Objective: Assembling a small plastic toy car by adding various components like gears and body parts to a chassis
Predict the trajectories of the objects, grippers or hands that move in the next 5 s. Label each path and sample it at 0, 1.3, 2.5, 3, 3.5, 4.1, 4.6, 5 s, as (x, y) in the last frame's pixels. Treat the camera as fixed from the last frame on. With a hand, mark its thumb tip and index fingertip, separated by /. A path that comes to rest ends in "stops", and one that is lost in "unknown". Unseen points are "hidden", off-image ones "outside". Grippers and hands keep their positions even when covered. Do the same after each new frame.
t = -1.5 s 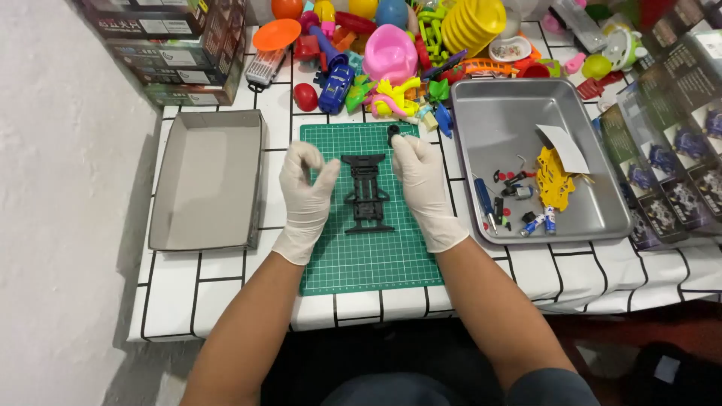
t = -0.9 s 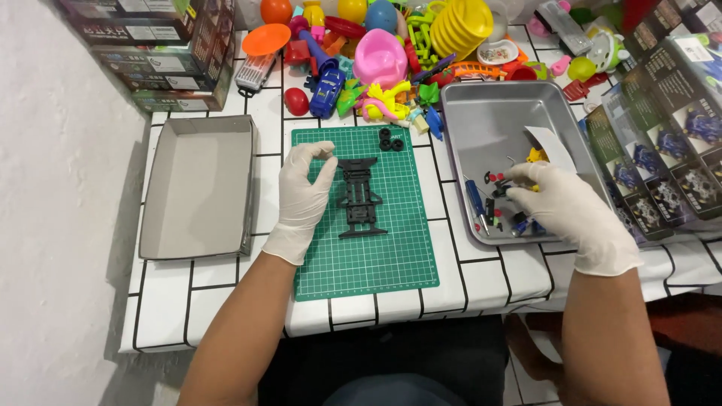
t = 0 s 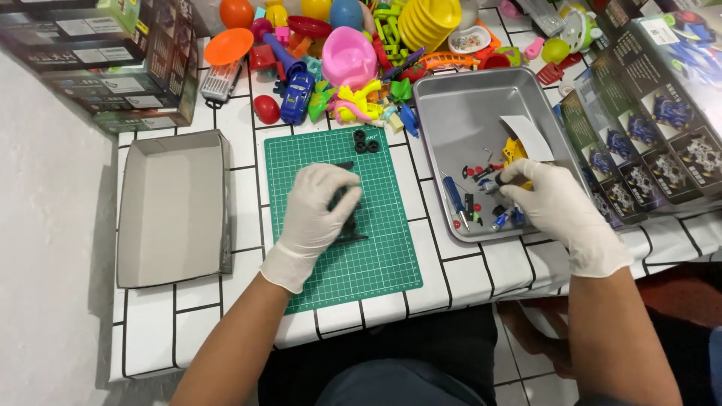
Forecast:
black toy wheel: (500, 178) (321, 145) (326, 159) (322, 155) (324, 155) (326, 158) stops
left hand: (361, 188)/(360, 183) (326, 155)/(317, 144) (336, 165)/(329, 144) (330, 161)/(326, 142) (330, 160)/(327, 143) (329, 162)/(327, 148) (332, 161)/(331, 150) (332, 161)/(332, 153)
right hand: (503, 195)/(500, 184) (332, 151)/(336, 139) (330, 170)/(336, 147) (338, 161)/(337, 139) (338, 161)/(336, 141) (342, 162)/(340, 146) (340, 162)/(337, 150) (340, 165)/(337, 158)

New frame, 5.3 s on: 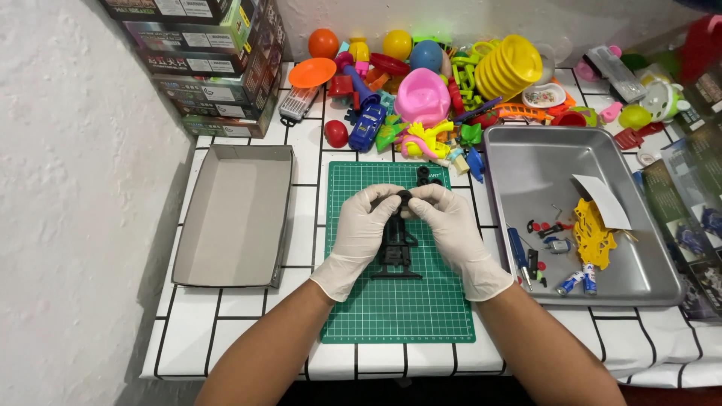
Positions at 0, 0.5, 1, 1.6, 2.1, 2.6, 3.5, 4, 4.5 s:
black toy wheel: (404, 197) (404, 201) (458, 174) (444, 167) (436, 174) stops
small silver motor: (560, 246) (560, 246) (560, 246) (560, 246) (560, 246) (560, 246) (559, 250) (560, 245) (585, 257)
left hand: (402, 196)/(404, 187) (397, 190)/(394, 180) (384, 185)/(389, 178) (376, 183)/(384, 180) (373, 180)/(382, 179) (375, 180)/(383, 179) (385, 189)/(387, 175) (388, 207)/(346, 146) (374, 220)/(351, 147)
right hand: (406, 201)/(402, 195) (403, 203)/(410, 172) (450, 180)/(459, 166) (441, 170)/(446, 159) (437, 182)/(439, 168) (435, 187)/(417, 170) (588, 252)/(568, 243) (564, 256)/(564, 240) (583, 265)/(574, 260)

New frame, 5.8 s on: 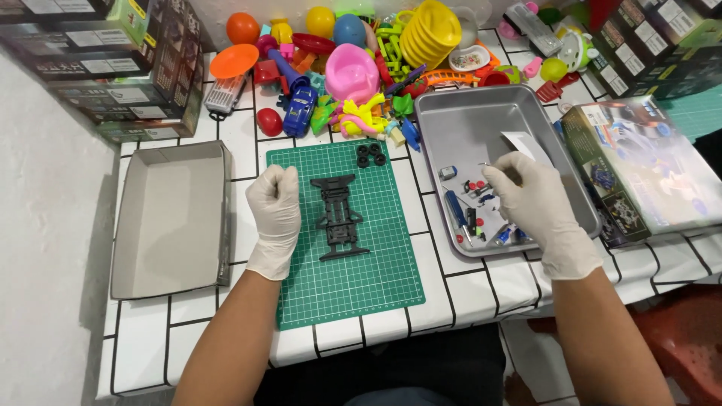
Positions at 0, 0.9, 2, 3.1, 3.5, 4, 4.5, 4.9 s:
left hand: (294, 166)/(286, 200) (321, 180)/(320, 168) (311, 181)/(316, 180) (308, 170)/(310, 155) (292, 205)/(260, 129) (284, 213)/(259, 136) (285, 164)/(283, 149) (285, 161)/(281, 144)
right hand: (483, 172)/(491, 178) (367, 225)/(359, 207) (363, 225)/(357, 213) (372, 215)/(364, 203) (405, 257)/(426, 281) (405, 262)/(428, 284) (405, 262)/(428, 283) (429, 263)/(428, 280)

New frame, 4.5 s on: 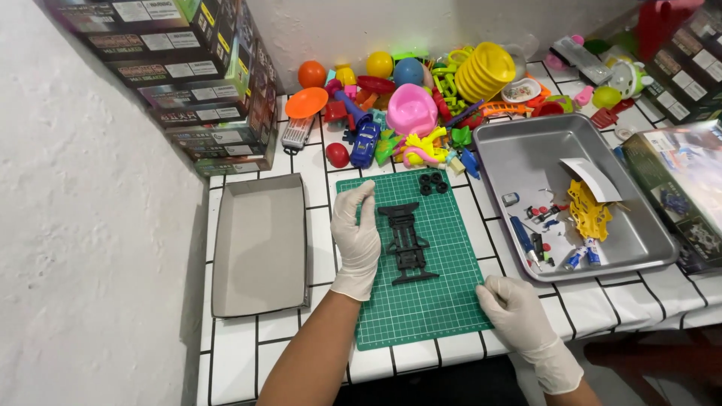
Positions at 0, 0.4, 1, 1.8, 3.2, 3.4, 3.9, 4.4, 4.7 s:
left hand: (370, 196)/(371, 184) (369, 194)/(368, 179) (370, 198)/(373, 182) (370, 196)/(374, 180) (375, 194)/(383, 182) stops
right hand: (479, 287)/(505, 308) (512, 289)/(514, 305) (574, 211)/(550, 208) (562, 203)/(554, 198) (542, 219)/(539, 217) (544, 211)/(539, 208) (551, 261)/(546, 247) (551, 260)/(549, 253) (557, 258)/(551, 245)

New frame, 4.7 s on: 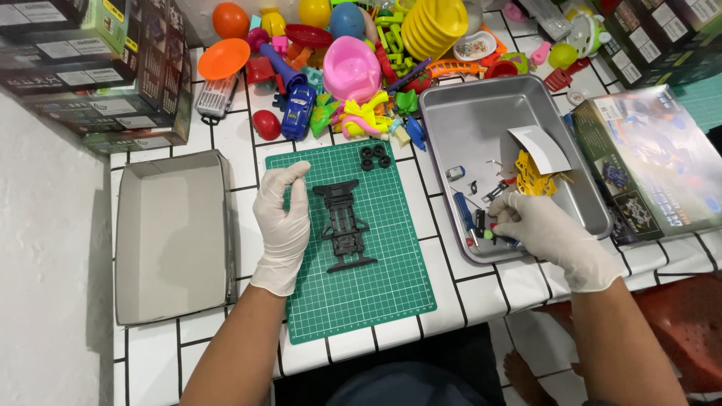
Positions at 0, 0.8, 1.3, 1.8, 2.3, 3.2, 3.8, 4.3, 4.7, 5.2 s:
small red roller: (469, 242) hidden hidden hidden (471, 244) (386, 224) (301, 229) (299, 226) (296, 228) hidden
left hand: (298, 179)/(307, 166) (238, 171)/(251, 159) (240, 170)/(253, 158) (263, 169)/(271, 154) (281, 175)/(287, 160) (296, 228)/(297, 225) (285, 222)/(288, 226) (287, 235)/(289, 224) (287, 220)/(290, 209) (325, 197)/(287, 145)
right hand: (496, 238)/(492, 223) (295, 235)/(291, 234) (292, 221)/(286, 216) (367, 187)/(359, 175) (476, 248)/(469, 240) (382, 232)/(377, 221) (297, 222)/(292, 219) (303, 230)/(302, 223) (303, 233)/(298, 223) (476, 216)/(472, 210)

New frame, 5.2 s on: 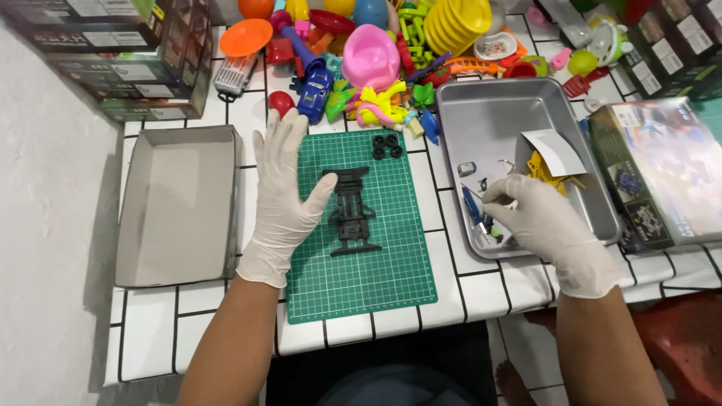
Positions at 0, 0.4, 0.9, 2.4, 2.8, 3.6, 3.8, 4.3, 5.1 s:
small silver motor: (466, 169) (466, 169) (466, 169) (466, 169) (464, 167) (401, 252) (386, 265) stops
tiny white gear: hidden hidden (462, 208) (361, 266) stops
left hand: (337, 173)/(303, 117) (331, 173)/(287, 115) (321, 159)/(320, 151) (309, 153)/(305, 135) (320, 158)/(320, 146) (328, 161)/(327, 151) stops
right hand: (484, 209)/(480, 203) (479, 224)/(476, 215) (465, 216)/(458, 205) (511, 190)/(508, 176) (465, 177)/(462, 165) (406, 263)/(397, 238) (389, 277)/(380, 260) (381, 279)/(377, 265) (376, 270)/(377, 263)

